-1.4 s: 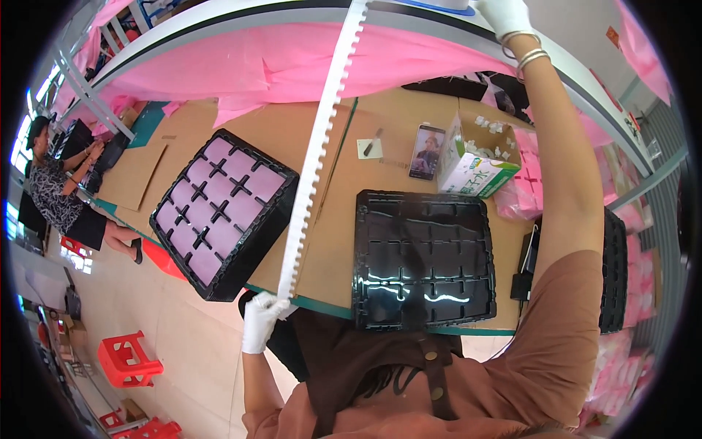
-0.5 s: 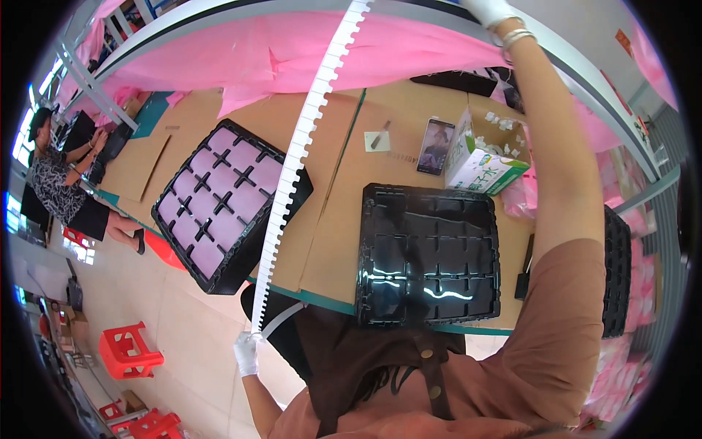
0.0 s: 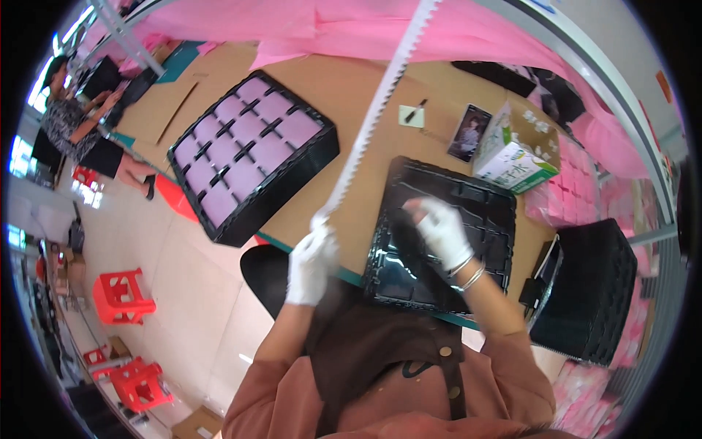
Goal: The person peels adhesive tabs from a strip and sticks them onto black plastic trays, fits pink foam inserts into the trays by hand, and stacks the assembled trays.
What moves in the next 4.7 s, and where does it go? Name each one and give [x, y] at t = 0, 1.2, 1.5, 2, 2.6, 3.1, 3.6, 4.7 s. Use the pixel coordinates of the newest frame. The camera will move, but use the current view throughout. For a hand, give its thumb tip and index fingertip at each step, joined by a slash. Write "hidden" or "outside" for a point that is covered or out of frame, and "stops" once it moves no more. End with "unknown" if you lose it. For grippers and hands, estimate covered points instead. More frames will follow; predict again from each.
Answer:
long white strip of adhesive tabs: [373, 115] [391, 127] [389, 127] [385, 130] [379, 137] [375, 138] [381, 127] [409, 147]
left hand: [318, 236]/[328, 235] [327, 222]/[334, 227] [334, 222]/[338, 225] [351, 222]/[356, 225] [370, 234]/[371, 230] [341, 226]/[346, 227] [341, 234]/[343, 232] [281, 223]/[302, 194]
right hand: [420, 211]/[413, 205] [391, 216]/[392, 214] [429, 199]/[429, 200] [498, 164]/[500, 160] [383, 246]/[392, 245] [413, 202]/[418, 204] [413, 178]/[422, 166] [318, 306]/[332, 301]

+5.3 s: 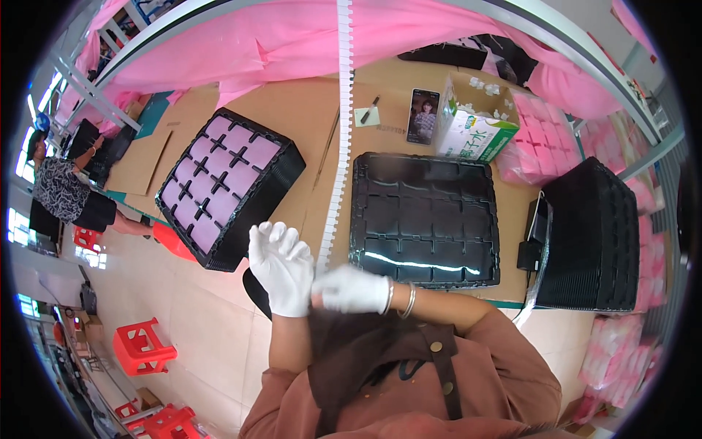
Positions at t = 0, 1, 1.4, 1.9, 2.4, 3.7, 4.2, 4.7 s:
long white strip of adhesive tabs: [346, 134] [346, 134] [335, 153] [319, 150] [324, 142] [326, 157] [328, 161] [335, 147]
left hand: [253, 237]/[272, 232] [391, 273]/[393, 269] [342, 277]/[336, 277] [306, 251]/[309, 247] [311, 240]/[312, 239] [342, 260]/[349, 258] [334, 252]/[338, 247] [339, 248]/[343, 245]
right hand: [323, 298]/[324, 298] [348, 235]/[343, 202] [347, 236]/[361, 188] [350, 235]/[339, 239] [333, 258]/[332, 257] [385, 245]/[385, 237] [377, 242]/[378, 230] [355, 260]/[353, 260]

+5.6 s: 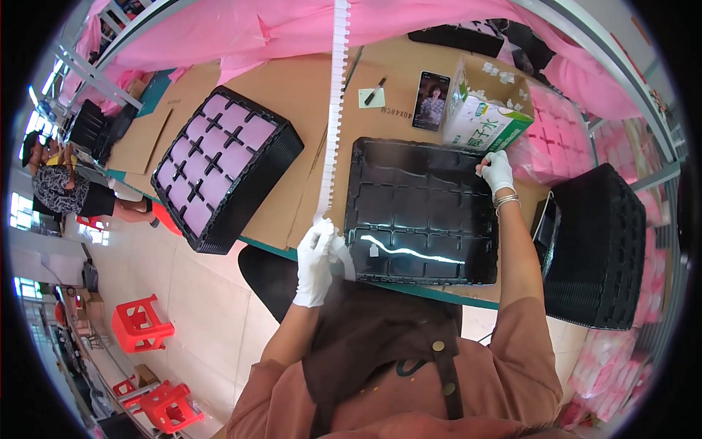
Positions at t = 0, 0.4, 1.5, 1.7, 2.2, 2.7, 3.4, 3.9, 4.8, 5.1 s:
left hand: [327, 227]/[332, 225] [342, 226]/[349, 227] [353, 251]/[356, 248] [357, 253]/[357, 250] stops
right hand: [479, 169]/[485, 166] [407, 209]/[411, 198] [475, 250]/[479, 246] [485, 251]/[488, 247] [489, 261]/[485, 254] [486, 259]/[486, 259] [483, 251]/[483, 252] [485, 257]/[486, 259] [486, 250]/[485, 246] [489, 255]/[484, 248]

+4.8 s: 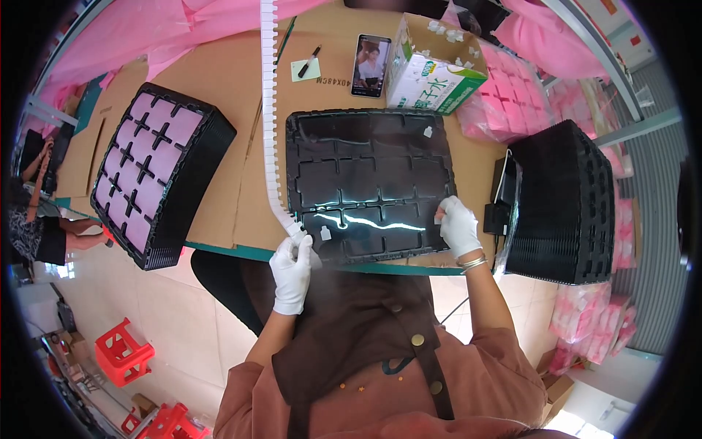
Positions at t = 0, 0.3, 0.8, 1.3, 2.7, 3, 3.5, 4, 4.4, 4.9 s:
long white strip of adhesive tabs: [270, 116] [269, 117] [270, 116] [269, 113] [273, 131] [273, 131] [273, 128] [272, 107] [267, 104] [265, 92]
left hand: [308, 240]/[306, 237] [308, 240]/[307, 238] [309, 239]/[307, 238] [308, 240]/[306, 239] [308, 237]/[311, 245] [310, 238]/[313, 249] [310, 238]/[313, 247] [246, 251]/[251, 250] [212, 265]/[197, 260] [252, 230]/[238, 217]
right hand: [446, 214]/[444, 211] [450, 220]/[444, 213] [447, 219]/[446, 219] [449, 153]/[445, 148] [346, 233]/[338, 230] [338, 230]/[334, 227] [370, 203]/[363, 207] [482, 41]/[482, 38] [493, 113]/[493, 107] [488, 111]/[492, 104]

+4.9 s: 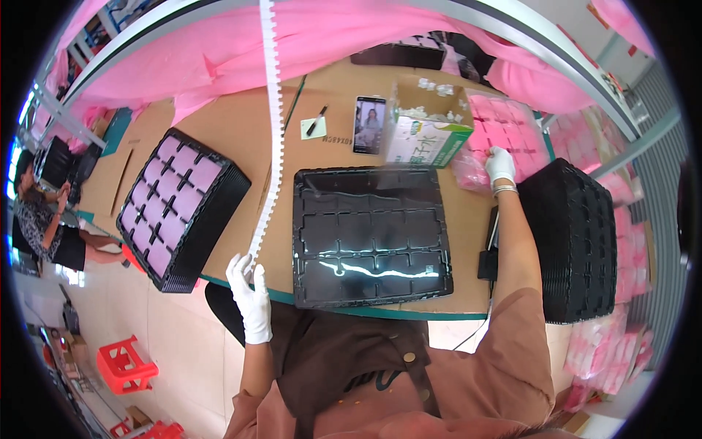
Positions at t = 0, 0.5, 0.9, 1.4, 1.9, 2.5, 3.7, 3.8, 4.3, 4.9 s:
pink foam insert: [505, 132] [505, 132] [505, 132] [496, 134] [453, 168] [365, 247] [364, 242] [365, 242] [372, 235] [376, 233]
pink foam insert: hidden hidden hidden hidden [496, 136] [480, 177] [493, 184] stops
left hand: [260, 269]/[248, 257] [254, 280]/[248, 271] [267, 279]/[259, 269] [251, 288]/[244, 279] [315, 271]/[351, 273] [311, 256]/[313, 249] [306, 248]/[302, 238] [307, 246]/[302, 234] [316, 235]/[300, 206] [318, 237]/[303, 215]
right hand: [486, 159]/[490, 152] [489, 178]/[488, 167] [467, 163]/[469, 160] [478, 156]/[479, 155] [449, 214]/[449, 211] [443, 235]/[456, 228] [430, 230]/[440, 222] [415, 228]/[429, 220] [434, 231]/[438, 223] [440, 224]/[446, 214]

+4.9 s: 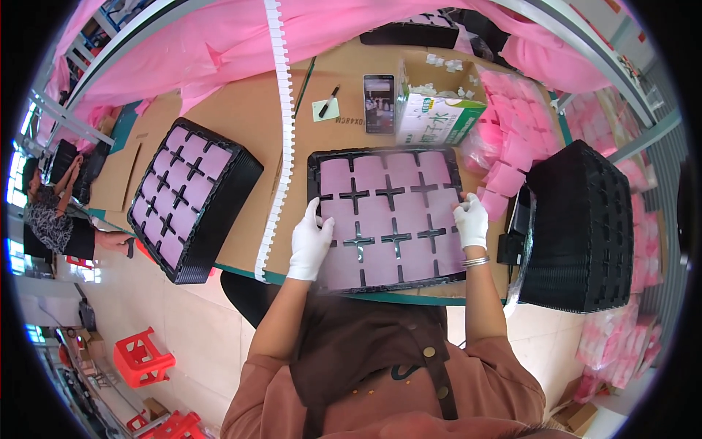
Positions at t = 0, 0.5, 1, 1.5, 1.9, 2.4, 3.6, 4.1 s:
long white strip of adhesive tabs: [288, 142] [288, 142] [288, 142] [288, 142] [288, 142] [288, 142] [295, 141] [263, 164]
black plastic tray: [387, 217] [387, 217] [387, 217] [387, 217] [387, 217] [390, 219] [178, 195] [178, 195]
pink foam insert: [392, 216] [389, 216] [389, 216] [389, 216] [389, 216] [391, 219] [178, 195] [178, 195]
left hand: [332, 222]/[316, 200] [320, 231]/[299, 211] [381, 195]/[369, 169] [359, 243]/[351, 213] [335, 268]/[325, 223] [322, 268]/[308, 251] [166, 258]/[150, 262] [285, 259]/[287, 254]
right hand: [456, 206]/[462, 195] [472, 212]/[477, 205] [439, 161]/[431, 158] [438, 222]/[444, 203] [447, 260]/[448, 216] [470, 233]/[475, 236] [296, 161]/[300, 149] [280, 186]/[273, 178]

